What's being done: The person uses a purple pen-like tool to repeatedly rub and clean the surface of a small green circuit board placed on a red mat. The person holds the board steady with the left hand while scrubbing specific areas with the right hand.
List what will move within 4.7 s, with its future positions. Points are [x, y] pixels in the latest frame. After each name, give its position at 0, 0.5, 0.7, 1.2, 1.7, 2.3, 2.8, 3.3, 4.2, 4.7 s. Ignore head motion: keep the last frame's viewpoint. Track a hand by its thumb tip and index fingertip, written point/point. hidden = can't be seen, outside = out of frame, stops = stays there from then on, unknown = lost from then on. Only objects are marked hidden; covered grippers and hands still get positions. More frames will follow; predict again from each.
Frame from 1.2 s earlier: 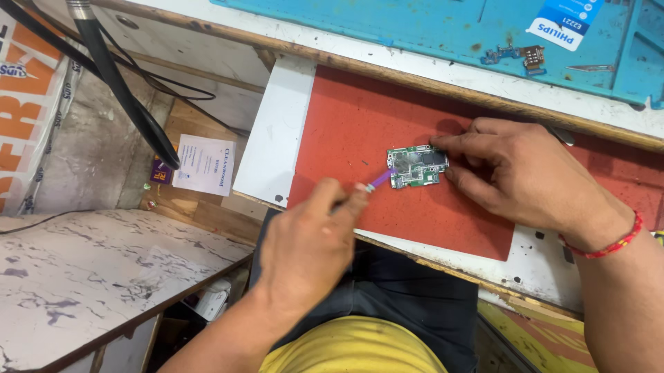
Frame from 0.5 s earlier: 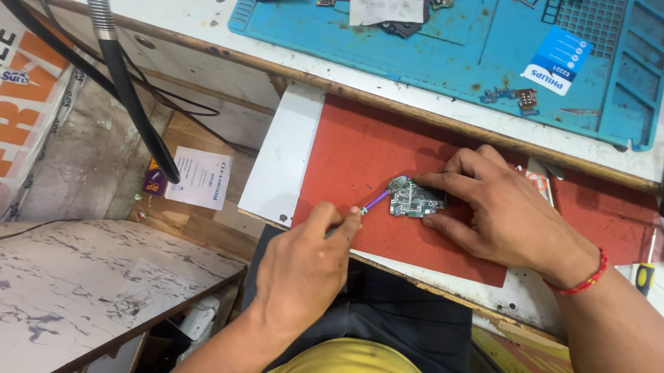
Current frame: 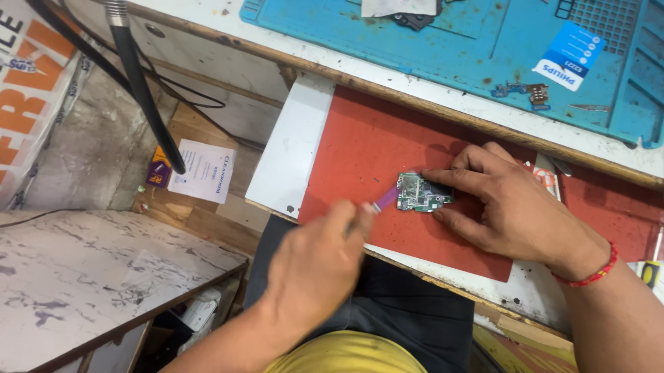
purple toothbrush: [381, 203] [385, 215] [382, 211] [374, 197] [370, 194] [393, 217] [389, 213] [390, 214] [396, 224] [393, 222]
left hand: [359, 232]/[366, 210] [362, 231]/[367, 216] [360, 229]/[365, 211] [358, 223]/[364, 206] [356, 223]/[355, 212] [367, 232]/[375, 212] [362, 236]/[370, 209] [359, 240]/[369, 211] [364, 240]/[363, 223] [370, 228]/[363, 223]

